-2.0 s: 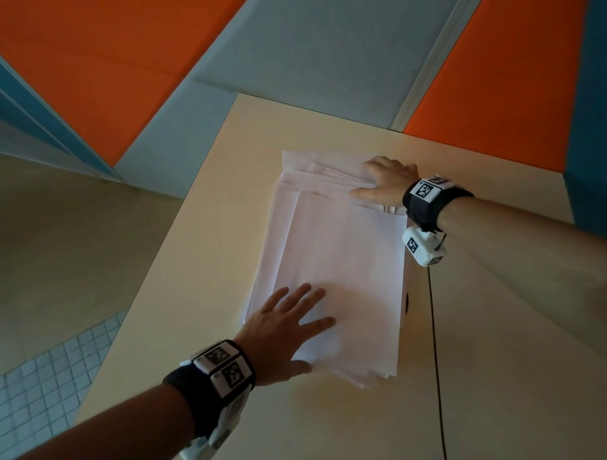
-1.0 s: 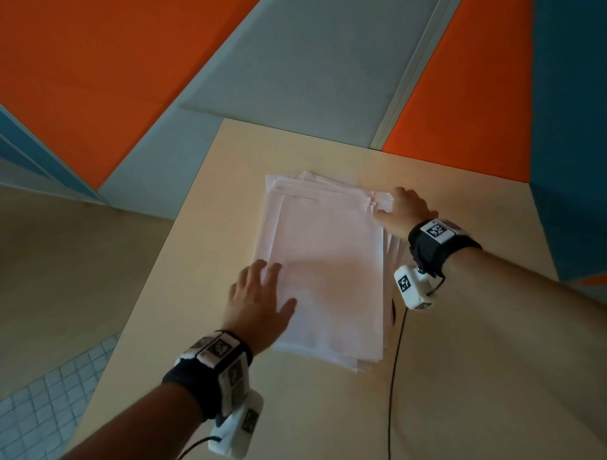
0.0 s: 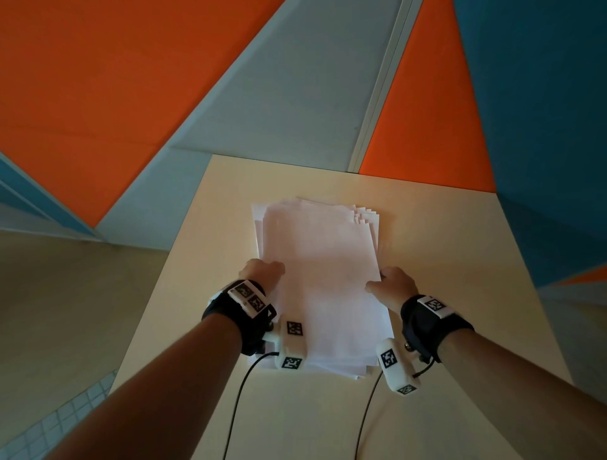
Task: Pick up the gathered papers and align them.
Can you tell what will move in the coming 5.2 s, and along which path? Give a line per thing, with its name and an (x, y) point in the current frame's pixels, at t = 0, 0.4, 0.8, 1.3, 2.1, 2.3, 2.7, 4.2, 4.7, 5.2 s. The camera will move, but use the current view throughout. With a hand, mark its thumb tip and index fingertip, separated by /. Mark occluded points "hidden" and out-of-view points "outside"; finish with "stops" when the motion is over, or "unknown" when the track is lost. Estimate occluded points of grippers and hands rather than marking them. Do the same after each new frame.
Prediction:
stack of white papers: (321, 283) (321, 281) (323, 280) (323, 281) (359, 229) (350, 248) (359, 268) (373, 272) (377, 288) (368, 295)
left hand: (284, 266)/(271, 272) (284, 264)/(267, 266) (286, 261)/(270, 260) (292, 280)/(286, 258) (280, 275)/(292, 265) (282, 296)/(288, 279) (294, 286)/(293, 258) (331, 248)/(295, 206) (304, 190)/(295, 196) (314, 206)/(303, 216)
right hand: (369, 286)/(386, 282) (371, 287)/(382, 285) (371, 286)/(382, 285) (369, 289)/(373, 287) (401, 285)/(409, 259) (396, 302)/(406, 280) (392, 309)/(406, 286) (393, 309)/(403, 286) (394, 316)/(406, 291) (393, 314)/(406, 285)

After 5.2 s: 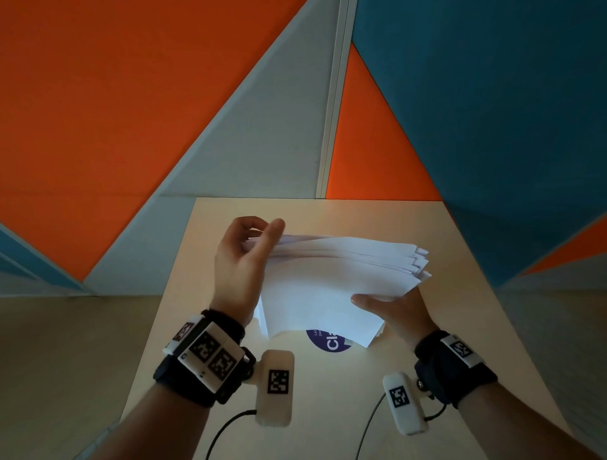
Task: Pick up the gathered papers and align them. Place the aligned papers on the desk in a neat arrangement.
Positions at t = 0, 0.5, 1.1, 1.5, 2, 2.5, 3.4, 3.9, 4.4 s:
stack of white papers: (330, 285) (333, 280) (332, 284) (333, 285) (329, 290) (329, 288) (335, 289) (333, 264) (335, 266)
left hand: (277, 220)/(271, 229) (285, 230)/(273, 230) (286, 234)/(270, 233) (276, 237)/(273, 237) (275, 245)/(275, 243) (278, 251)/(275, 224) (291, 282)/(299, 285) (273, 252)/(275, 239) (291, 278)/(290, 272)
right hand: (357, 302)/(364, 277) (405, 259)/(383, 246) (410, 246)/(383, 248) (401, 254)/(389, 255) (389, 260)/(386, 263) (367, 282)/(378, 270) (367, 303)/(371, 273) (366, 322)/(362, 313) (370, 318)/(362, 308)

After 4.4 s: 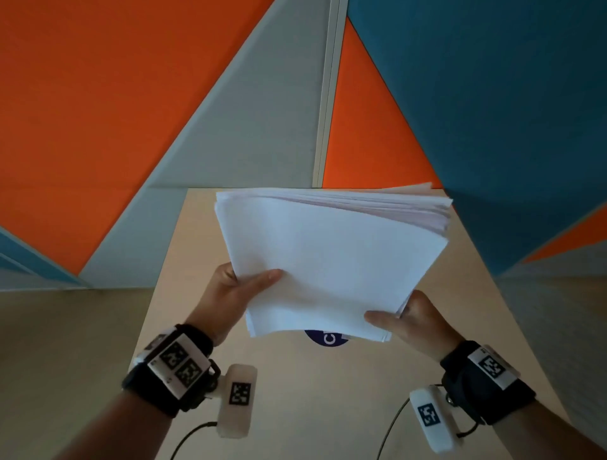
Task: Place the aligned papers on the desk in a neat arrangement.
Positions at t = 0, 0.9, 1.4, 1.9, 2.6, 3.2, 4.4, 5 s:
stack of white papers: (330, 261) (322, 293) (321, 298) (320, 299) (317, 294) (317, 302) stops
left hand: (283, 275)/(282, 267) (278, 287)/(271, 273) (259, 254)/(267, 258) (251, 247)/(262, 252) (255, 237)/(263, 243) (269, 253)/(260, 254) (262, 256)/(264, 264) (268, 259)/(271, 262)
right hand: (367, 314)/(359, 304) (362, 295)/(364, 291) (391, 274)/(372, 274) (385, 269)/(372, 269) (357, 289)/(369, 273) (377, 274)/(373, 280) (358, 299)/(369, 278) (358, 296)/(365, 285)

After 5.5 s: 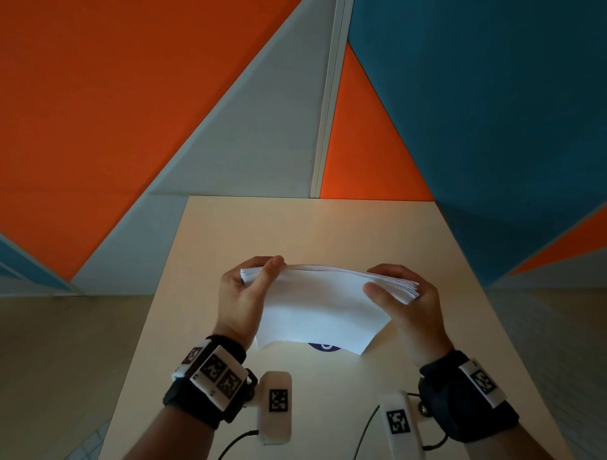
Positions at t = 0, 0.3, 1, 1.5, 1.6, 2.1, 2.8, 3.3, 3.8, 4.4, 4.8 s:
stack of white papers: (322, 304) (323, 306) (318, 309) (319, 308) (320, 308) (323, 308) (321, 298) (327, 297) (324, 313) (338, 280) (352, 295)
left hand: (279, 259)/(286, 270) (280, 261)/(288, 276) (281, 268)/(284, 288) (278, 268)/(273, 296) (279, 268)/(274, 295) (292, 291)/(295, 281) (282, 292)/(279, 294) (293, 287)/(296, 267) (264, 293)/(278, 293) (272, 286)/(283, 285) (281, 339)/(279, 324)
right hand: (370, 289)/(372, 277) (375, 276)/(375, 283) (338, 291)/(331, 264) (360, 286)/(345, 272) (376, 282)/(363, 272) (388, 291)/(392, 269) (346, 321)/(350, 311) (367, 297)/(391, 302) (408, 295)/(414, 282) (377, 301)/(384, 292) (410, 303)/(411, 278)

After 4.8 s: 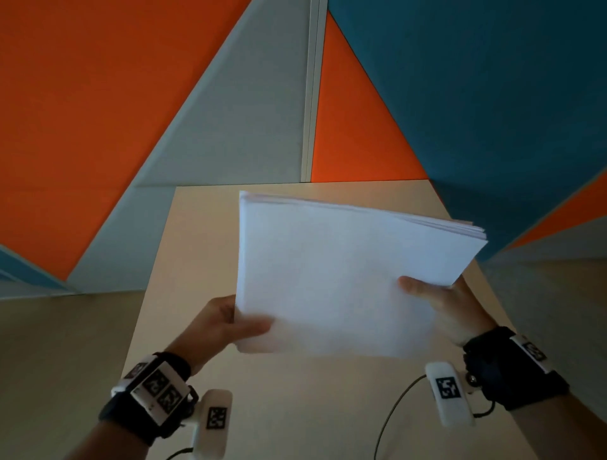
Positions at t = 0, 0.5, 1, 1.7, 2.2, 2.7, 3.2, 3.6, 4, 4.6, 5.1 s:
stack of white papers: (343, 277) (331, 278) (329, 277) (325, 286) (323, 294) stops
left hand: (271, 325)/(271, 311) (270, 314)/(266, 316) (273, 282)/(274, 272) (267, 289)/(267, 277) (257, 265)/(259, 263) (258, 265)/(258, 265) (259, 264)/(260, 262) (258, 262)/(260, 261) (257, 260)/(260, 260) (273, 264)/(259, 255) (276, 265)/(259, 252)
right hand: (403, 282)/(402, 256) (369, 285)/(371, 273) (367, 292)/(372, 278) (366, 297)/(371, 285) (394, 271)/(380, 268) (393, 265)/(385, 274) (406, 258)/(396, 276) (391, 268)/(389, 271) (390, 266)/(391, 266) (380, 270)/(391, 262) (371, 296)/(382, 267)

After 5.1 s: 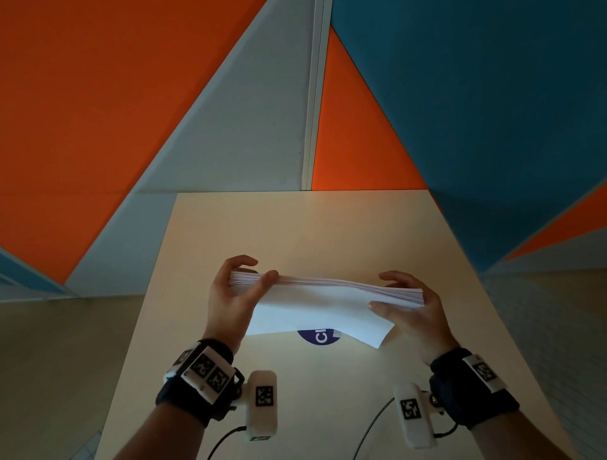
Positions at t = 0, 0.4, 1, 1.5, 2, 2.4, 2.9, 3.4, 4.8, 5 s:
stack of white papers: (322, 304) (324, 302) (326, 308) (315, 308) (313, 299) (324, 289) (325, 301) (332, 314) (325, 324) (324, 324)
left hand: (275, 276)/(259, 262) (275, 296)/(278, 286) (271, 318)/(272, 304) (262, 305)/(264, 293) (255, 305)/(253, 284) (265, 332)/(264, 307) (268, 336)/(266, 327) (269, 338)/(267, 339) (268, 332)/(260, 315) (243, 299)/(252, 290)
right hand: (370, 308)/(381, 278) (372, 291)/(378, 284) (364, 318)/(375, 322) (373, 331)/(370, 305) (374, 330)/(364, 323) (383, 318)/(374, 309) (364, 342)/(365, 332) (365, 345)/(371, 326) (359, 345)/(380, 358) (364, 345)/(384, 369)

